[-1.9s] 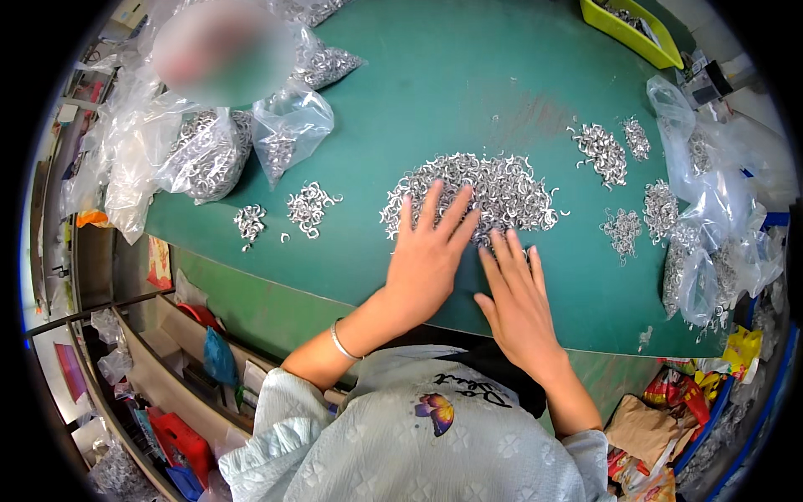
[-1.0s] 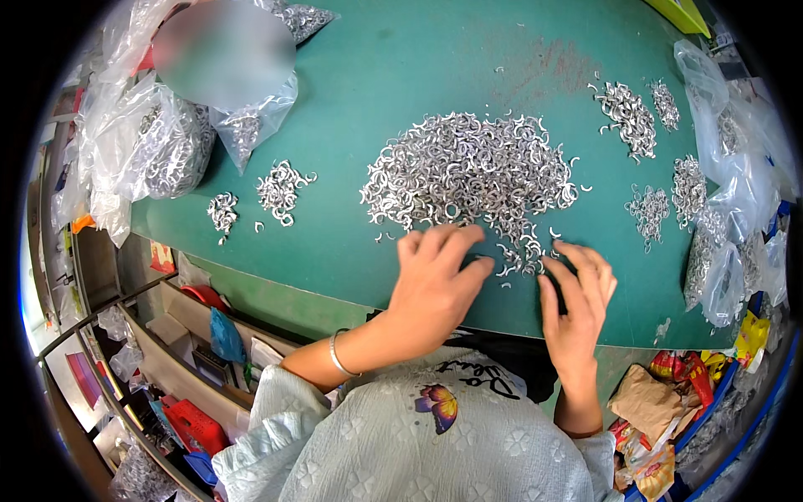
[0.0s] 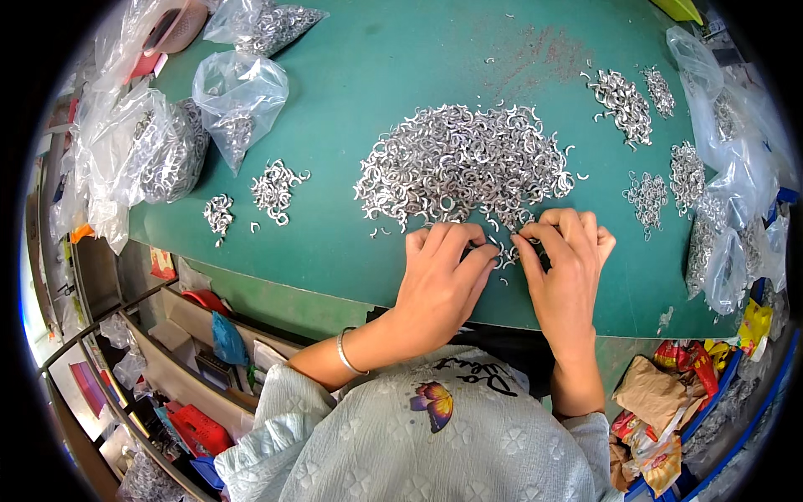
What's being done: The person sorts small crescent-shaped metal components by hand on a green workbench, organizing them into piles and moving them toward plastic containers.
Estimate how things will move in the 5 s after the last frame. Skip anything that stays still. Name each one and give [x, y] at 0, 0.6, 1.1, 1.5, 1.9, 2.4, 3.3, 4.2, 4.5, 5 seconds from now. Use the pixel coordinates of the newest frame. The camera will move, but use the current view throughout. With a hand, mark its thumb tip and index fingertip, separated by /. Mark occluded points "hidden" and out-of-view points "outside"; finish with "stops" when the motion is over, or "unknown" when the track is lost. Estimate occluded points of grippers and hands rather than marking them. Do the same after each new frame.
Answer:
left hand: [485, 268]/[495, 251] [489, 267]/[501, 247] [493, 270]/[509, 243] [491, 266]/[500, 253] [467, 252]/[476, 239] [470, 270]/[478, 253] [483, 276]/[494, 258] [483, 274]/[503, 255] [490, 277]/[506, 257] [516, 295]/[529, 281]
right hand: [521, 239]/[528, 233] [662, 204]/[665, 203] [660, 211]/[662, 204] [673, 211]/[675, 204] [663, 208]/[665, 194] [559, 257]/[564, 238] [542, 286]/[549, 274] [561, 283]/[567, 265] [540, 287]/[547, 271] [561, 278]/[570, 272]

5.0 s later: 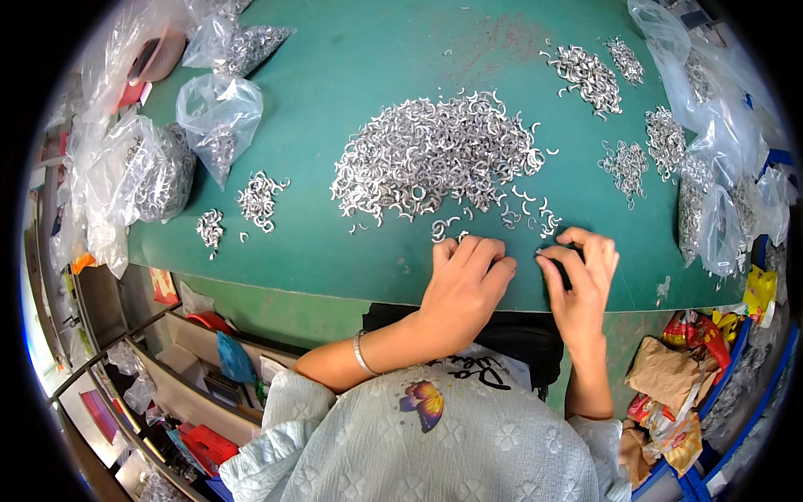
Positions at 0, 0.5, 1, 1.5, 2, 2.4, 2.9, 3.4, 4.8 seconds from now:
left hand: [503, 280]/[513, 263] [500, 279]/[509, 266] [499, 279]/[509, 266] [500, 278]/[510, 266] [482, 266]/[500, 252] [498, 276]/[518, 257] [496, 278]/[512, 258] [488, 268]/[499, 243] [488, 244]/[496, 232]
right hand: [547, 258]/[554, 250] [551, 250]/[560, 240] [570, 257]/[577, 250] [558, 249]/[562, 240] [562, 242]/[570, 233] [560, 245]/[566, 235] [558, 234]/[561, 223] [553, 232]/[555, 220] [520, 270]/[518, 241]

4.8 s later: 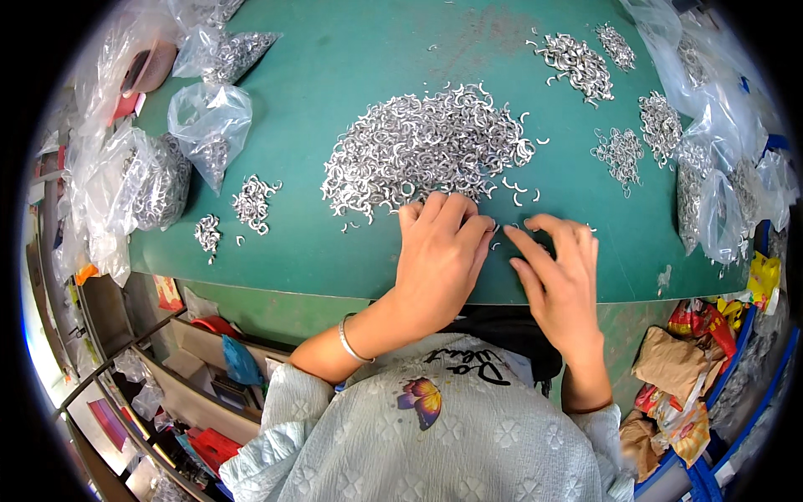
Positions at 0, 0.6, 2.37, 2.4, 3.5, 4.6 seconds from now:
small bunch of thin metal pieces: hidden hidden [474, 307] [474, 308] [439, 312] [443, 310]
few silver crescent pieces: hidden hidden [439, 228] [439, 228] [439, 228] [457, 253]
left hand: [482, 238]/[488, 225] [487, 257]/[496, 238] [479, 258]/[521, 268] [480, 256]/[525, 267] [432, 265]/[473, 273] [451, 265]/[495, 272]
right hand: [516, 263]/[512, 233] [534, 273]/[531, 245] [505, 324]/[505, 302] [514, 317]/[516, 291] [451, 332]/[453, 284] [488, 304]/[481, 258]

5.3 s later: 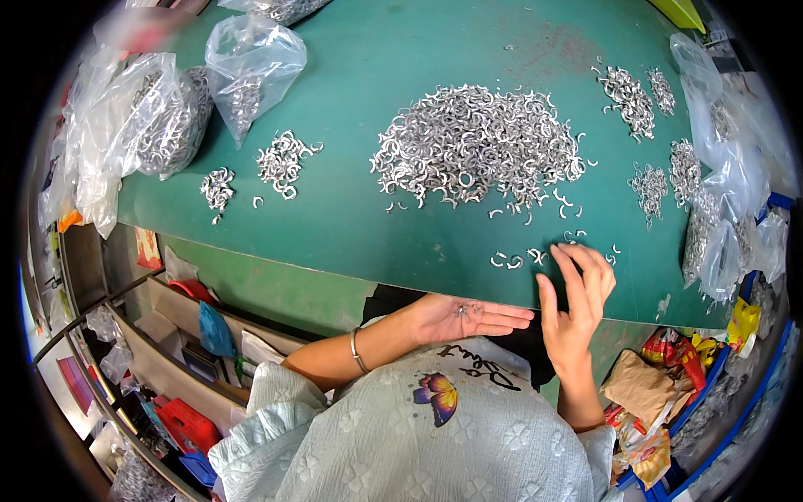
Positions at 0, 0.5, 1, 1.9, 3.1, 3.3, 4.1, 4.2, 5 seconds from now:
small bunch of thin metal pieces: [462, 310] [463, 309] [461, 308] [471, 301] [473, 312] [474, 312] [467, 307] [474, 308] [479, 309]
left hand: [487, 283]/[521, 292] [489, 287]/[520, 293] [489, 274]/[519, 291] [493, 267]/[520, 286] [503, 287]/[526, 299] [502, 291]/[527, 299] [495, 277]/[525, 291] [500, 280]/[527, 294] [499, 291]/[521, 292]
right hand: [540, 276]/[551, 255] [552, 265]/[560, 258] [554, 269]/[565, 258] [465, 261]/[467, 255] [530, 257]/[540, 253] [525, 251]/[535, 246] [518, 201]/[510, 189] [556, 240]/[551, 230] [552, 266]/[560, 256]

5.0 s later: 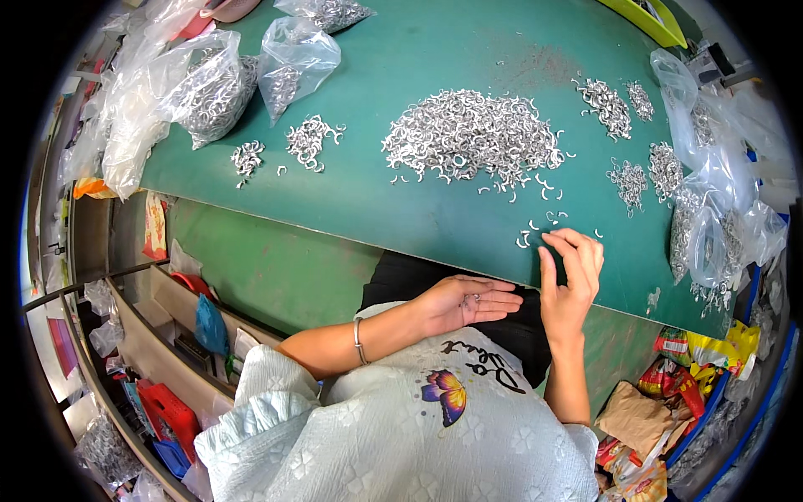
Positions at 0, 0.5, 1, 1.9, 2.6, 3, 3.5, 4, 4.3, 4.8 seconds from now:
few silver crescent pieces: [524, 237] [524, 237] [556, 248] [587, 246] stops
small cluster of silver crescent pieces: hidden hidden hidden hidden hidden [514, 192] [514, 192] [486, 215] stops
left hand: [490, 283]/[511, 287] [501, 276]/[520, 285] [499, 271]/[522, 278] [496, 270]/[516, 277] [496, 259]/[520, 281] [498, 278]/[517, 302] [484, 293]/[505, 306] [480, 289]/[497, 293] [487, 289]/[504, 299] [483, 304]/[497, 319]
right hand: [538, 250]/[545, 238] [533, 256]/[544, 242] [553, 263]/[559, 255] [573, 262]/[586, 262] [538, 266]/[546, 260] [536, 267]/[543, 258] [519, 234]/[527, 193] [482, 286]/[478, 239] [510, 273]/[507, 235] [509, 272]/[507, 237]

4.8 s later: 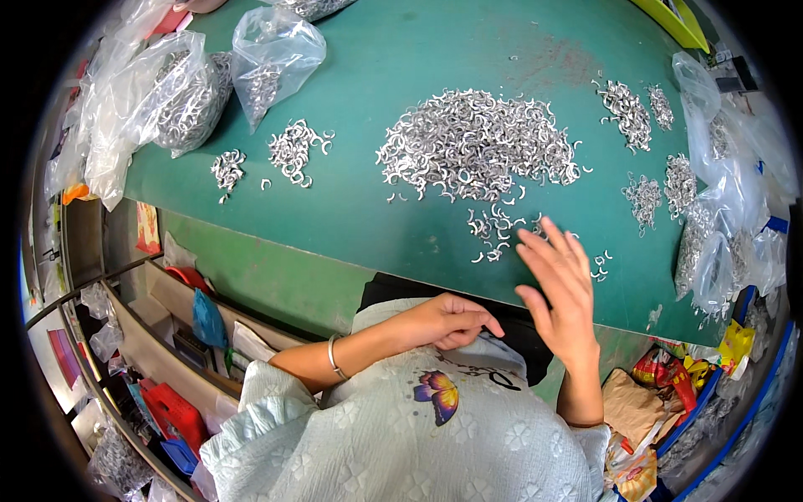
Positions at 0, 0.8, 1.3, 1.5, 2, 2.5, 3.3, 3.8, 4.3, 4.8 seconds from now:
small cluster of silver crescent pieces: [497, 232] [503, 234] [516, 242] [525, 241] [530, 240] [539, 238] [537, 236] hidden hidden hidden
left hand: [484, 320]/[499, 334] [479, 245]/[484, 231] [488, 232]/[491, 220] [484, 237]/[487, 224] [482, 249]/[488, 235] [479, 261]/[483, 243] [452, 255]/[450, 242] [453, 257]/[451, 238] [448, 249]/[451, 234] [455, 265]/[455, 250]
right hand: [513, 291]/[513, 256] [516, 265]/[517, 234] [501, 269]/[508, 235] [505, 274]/[510, 241] [514, 267]/[517, 245] [527, 265]/[528, 248] [509, 254]/[513, 236] [480, 244]/[481, 231] [476, 241]/[477, 228] [495, 235]/[495, 218]

